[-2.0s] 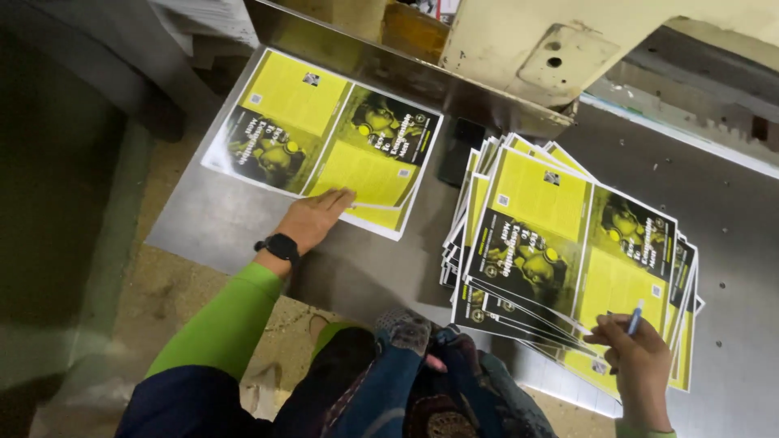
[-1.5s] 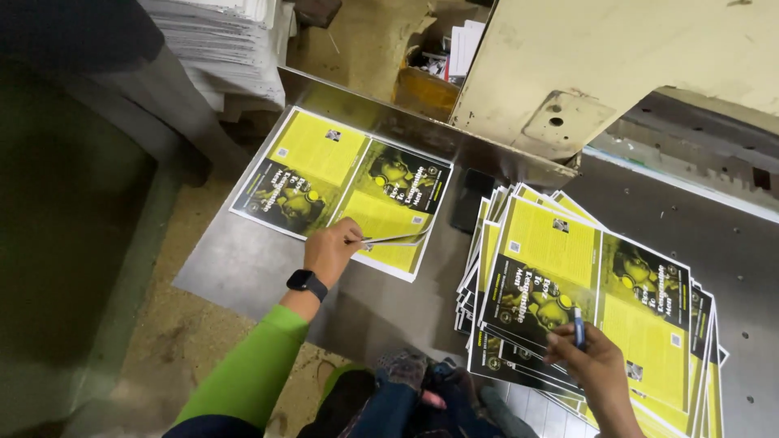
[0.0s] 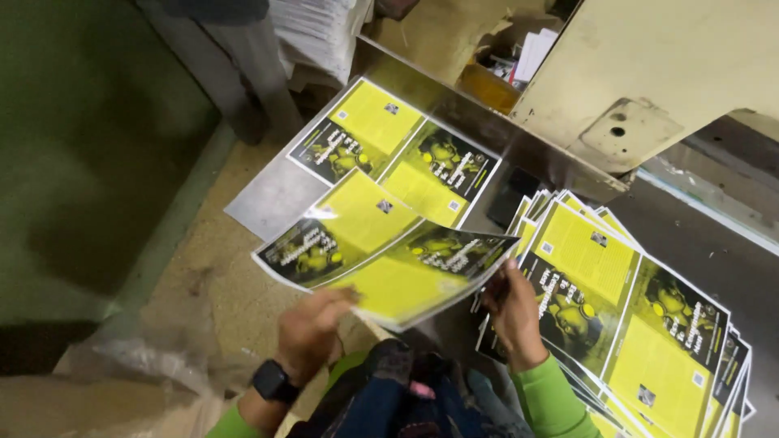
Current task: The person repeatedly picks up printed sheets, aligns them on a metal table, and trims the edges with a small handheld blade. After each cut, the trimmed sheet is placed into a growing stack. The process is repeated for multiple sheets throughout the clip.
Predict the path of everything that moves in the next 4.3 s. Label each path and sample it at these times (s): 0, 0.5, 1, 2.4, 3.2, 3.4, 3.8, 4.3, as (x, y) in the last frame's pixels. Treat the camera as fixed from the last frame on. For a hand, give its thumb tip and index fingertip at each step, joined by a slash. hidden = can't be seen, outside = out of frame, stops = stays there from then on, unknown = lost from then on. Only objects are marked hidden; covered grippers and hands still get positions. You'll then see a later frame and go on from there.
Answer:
blue handheld blade: (506, 260) (513, 238) (418, 279) (275, 223) (276, 225) (283, 230) (309, 246) (346, 269)
yellow and black printed sheet: (387, 253) (316, 142) (330, 173) (352, 196) (338, 193) (333, 194) (330, 196) (346, 203)
left hand: (343, 299)/(342, 303) (130, 106)/(103, 106) (416, 148)/(438, 154) (276, 209)/(253, 196) (270, 210)/(241, 184) (271, 209)/(234, 177) (261, 211)/(271, 194) (289, 214)/(279, 216)
right hand: (509, 257)/(489, 257) (493, 250)/(490, 217) (413, 287)/(408, 264) (277, 230)/(268, 220) (277, 231)/(273, 226) (286, 234)/(283, 231) (308, 249)/(305, 244) (344, 272)/(342, 267)

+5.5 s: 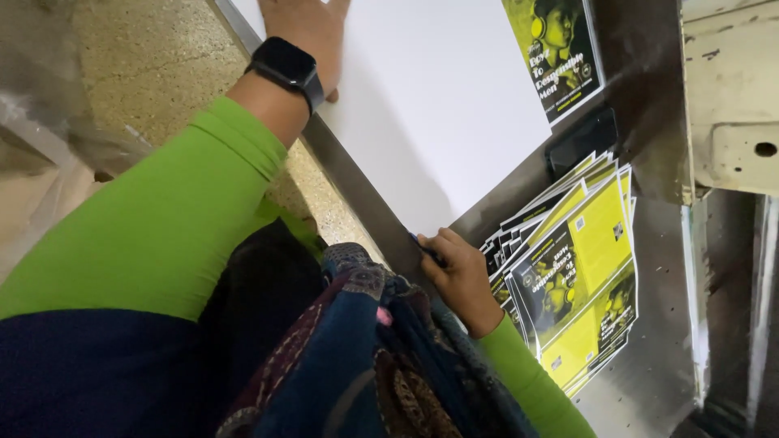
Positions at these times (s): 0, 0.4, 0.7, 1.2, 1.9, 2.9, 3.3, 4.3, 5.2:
blue handheld blade: (426, 248) (438, 260) (446, 272) (416, 235) (406, 258) (384, 244) (387, 244) (386, 245) (419, 282)
yellow and black printed sheet: (414, 85) (421, 93) (426, 93) (399, 93) (408, 107) (367, 111) (366, 113) (374, 106) (349, 83)
left hand: (331, 108)/outside (327, 108)/outside (322, 103)/outside (275, 93)/outside (363, 242)/(352, 234) (235, 140)/(229, 137) (261, 170)/(261, 157) outside (255, 131)/(234, 142)
right hand: (419, 254)/(420, 248) (433, 268)/(432, 260) (443, 281)/(443, 271) (418, 246)/(417, 224) (402, 262)/(405, 230) (362, 257)/(381, 221) (363, 260)/(380, 224) (392, 259)/(380, 222) (399, 279)/(408, 258)

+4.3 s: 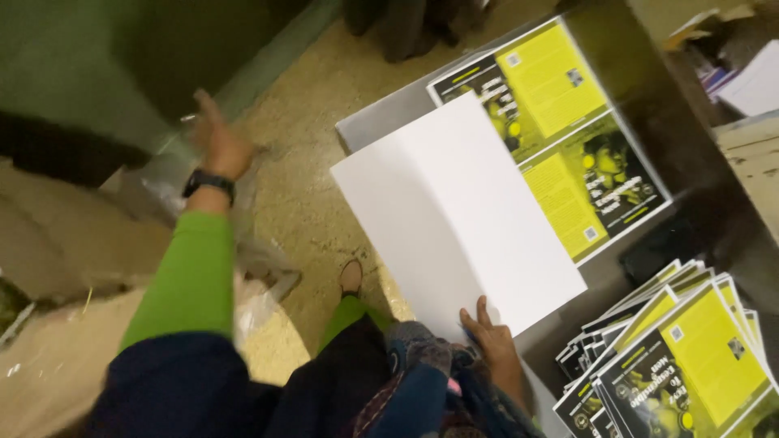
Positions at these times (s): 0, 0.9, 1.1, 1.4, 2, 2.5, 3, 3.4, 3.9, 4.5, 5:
blue handheld blade: (470, 333) (500, 365) (525, 372) (531, 372) (569, 376) outside (658, 386) (730, 436) outside outside outside
yellow and black printed sheet: (459, 219) (433, 200) (401, 164) (418, 177) (423, 152) (565, 299) (535, 308) (570, 310) (641, 337) (689, 372) (709, 356)
left hand: (271, 147)/(195, 93) (373, 237)/(357, 245) (351, 233)/(332, 247) (356, 238)/(346, 268) (357, 238)/(355, 229) (487, 328)/(523, 327) (441, 350)/(488, 356) (434, 269)/(430, 213) (484, 294)/(485, 279) (527, 309)/(540, 291) (540, 265)/(555, 238)
right hand: (476, 349)/(464, 311) (481, 360)/(488, 340) (513, 372)/(518, 348) (508, 372)/(512, 351) (542, 371)/(546, 351) outside/(708, 426) (622, 378)/(630, 367) (689, 408)/(691, 407) outside/(721, 433) outside outside

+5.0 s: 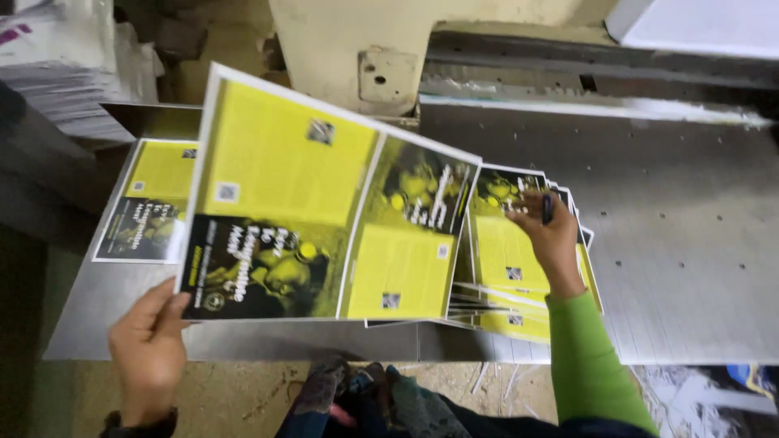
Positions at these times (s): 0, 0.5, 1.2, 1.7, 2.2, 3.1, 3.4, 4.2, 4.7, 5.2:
blue handheld blade: (547, 207) (584, 232) (565, 225) (404, 207) (319, 234) (320, 279) (309, 281) (110, 316) (89, 330) (85, 331)
yellow and black printed sheet: (347, 219) (481, 227) (488, 237) (461, 209) stops
yellow and black printed sheet: (148, 201) (148, 201) (203, 199) (171, 210) (104, 173) (171, 269) (169, 270) (78, 283) (36, 298) (24, 301)
left hand: (183, 300)/(174, 276) (277, 274)/(273, 246) (249, 258)/(266, 237) (236, 264)/(230, 268) (78, 267)/(88, 266) (81, 304)/(49, 263) (89, 329)/(46, 321) (104, 352)/(101, 330) (94, 355)/(92, 337) (83, 356)/(82, 337)
right hand: (510, 214)/(522, 196) (557, 244)/(564, 239) (540, 244)/(560, 243) (381, 232)/(387, 196) (296, 241)/(294, 241) (291, 293)/(301, 292) (289, 303)/(304, 300) (114, 325)/(100, 310) (93, 335)/(79, 328) (89, 335)/(77, 329)

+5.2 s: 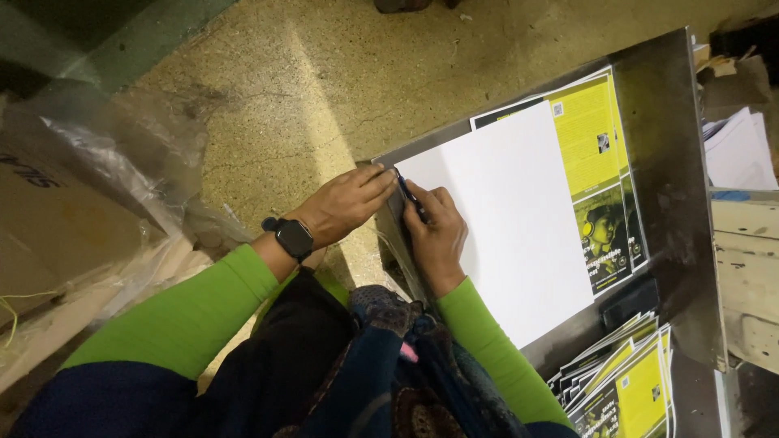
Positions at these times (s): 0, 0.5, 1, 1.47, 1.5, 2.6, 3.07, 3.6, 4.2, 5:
blue handheld blade: (410, 196) (414, 207) (427, 244) (440, 282) (442, 285) (473, 370) (485, 398) (501, 379) (480, 380) (474, 381)
yellow and black printed sheet: (499, 221) (499, 221) (496, 222) (497, 225) (497, 226) (495, 246) (495, 251) (491, 259) (489, 278) (513, 282)
left hand: (377, 199)/(393, 185) (384, 194)/(397, 184) (383, 203)/(408, 186) (427, 226)/(400, 191) (428, 230)/(403, 188) (425, 238)/(393, 180) (424, 237)/(389, 190) (422, 257)/(386, 190) (455, 382)/(443, 373) (432, 247)/(424, 242)
right hand: (407, 203)/(408, 185) (409, 212)/(409, 201) (421, 249)/(421, 238) (435, 281)/(433, 271) (437, 284)/(434, 274) (470, 373)/(470, 361) (476, 400)/(479, 387) (497, 381)/(499, 372) (481, 387)/(478, 378) (468, 391)/(471, 374)

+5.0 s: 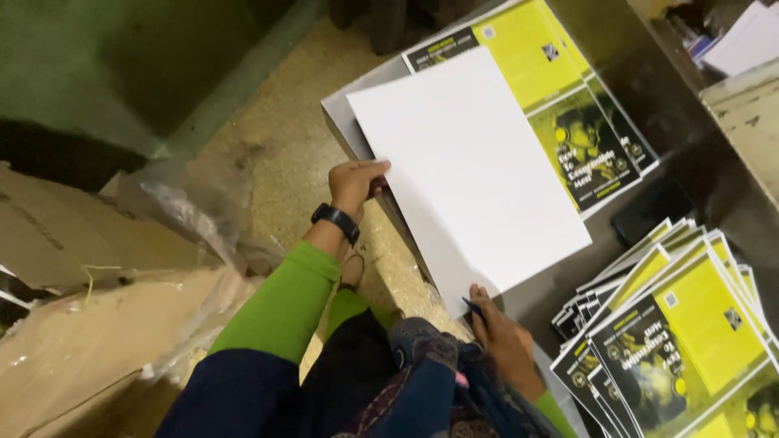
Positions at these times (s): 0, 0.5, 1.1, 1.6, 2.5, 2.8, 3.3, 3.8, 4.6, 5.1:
blue handheld blade: (473, 309) (474, 309) (443, 297) outside outside outside outside (585, 385) (551, 296) (564, 307)
yellow and black printed sheet: (469, 176) (471, 179) (465, 171) (684, 163) outside outside (767, 430) stops
yellow and black printed sheet: (554, 103) (554, 103) (554, 103) (554, 103) (554, 103) (554, 103) (554, 103) (506, 113) (466, 187) (433, 181)
left hand: (390, 165)/(384, 165) (348, 86)/(342, 80) (251, 198)/(246, 196) (275, 182)/(291, 182) (386, 203)/(383, 199) (382, 200)/(375, 199) (467, 216)/(504, 185) (490, 207)/(500, 201) (400, 243)/(462, 234) (419, 257)/(442, 248)
right hand: (469, 321)/(469, 303) (475, 315)/(473, 299) (455, 311)/(446, 294) outside outside outside (587, 425)/(586, 432) (556, 367)/(551, 375) (519, 289)/(527, 282) (534, 296)/(536, 288)

